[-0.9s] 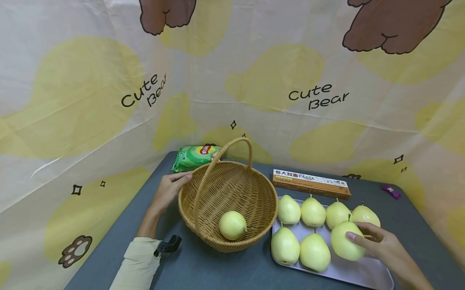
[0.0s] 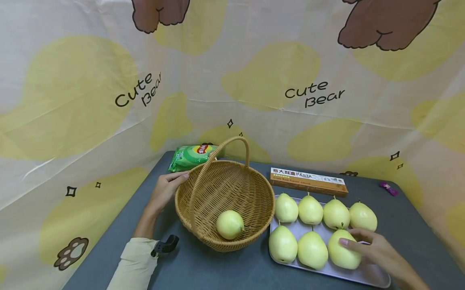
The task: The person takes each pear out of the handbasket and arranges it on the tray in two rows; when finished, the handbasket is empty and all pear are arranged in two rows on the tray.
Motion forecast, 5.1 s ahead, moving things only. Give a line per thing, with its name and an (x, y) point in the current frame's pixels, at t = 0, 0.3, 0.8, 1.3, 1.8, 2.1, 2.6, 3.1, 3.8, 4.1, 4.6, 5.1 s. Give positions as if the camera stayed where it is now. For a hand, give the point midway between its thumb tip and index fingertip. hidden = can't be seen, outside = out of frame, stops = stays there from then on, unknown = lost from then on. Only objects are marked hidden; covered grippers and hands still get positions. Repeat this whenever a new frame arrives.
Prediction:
right hand: (342, 236) (341, 237) (341, 235) (339, 240) (342, 241) (343, 237) (343, 228) (333, 217) (295, 202) (280, 197) (260, 190) (246, 184)

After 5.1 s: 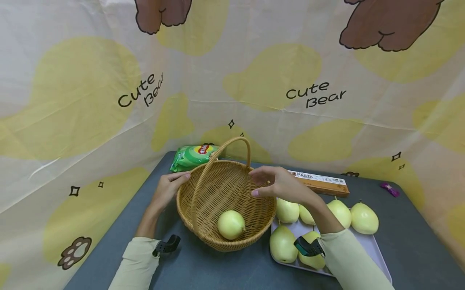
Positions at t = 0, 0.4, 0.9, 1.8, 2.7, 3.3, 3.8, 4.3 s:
pale yellow-green pear: (231, 225) (231, 225) (231, 225) (231, 225) (231, 225) (231, 225) (229, 219) (230, 206)
right hand: (247, 184) (237, 181) (225, 189) (219, 207) (219, 218) (220, 221) (221, 221) (224, 207)

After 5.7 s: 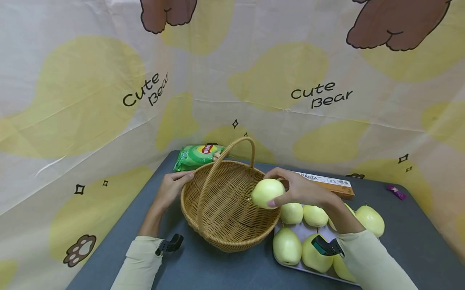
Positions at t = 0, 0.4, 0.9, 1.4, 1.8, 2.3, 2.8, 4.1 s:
pale yellow-green pear: (268, 193) (285, 195) (309, 209) (334, 220) (355, 230) (378, 242) (386, 255) (387, 268)
right hand: (263, 193) (279, 192) (303, 202) (331, 212) (353, 221) (380, 232) (389, 246) (385, 254)

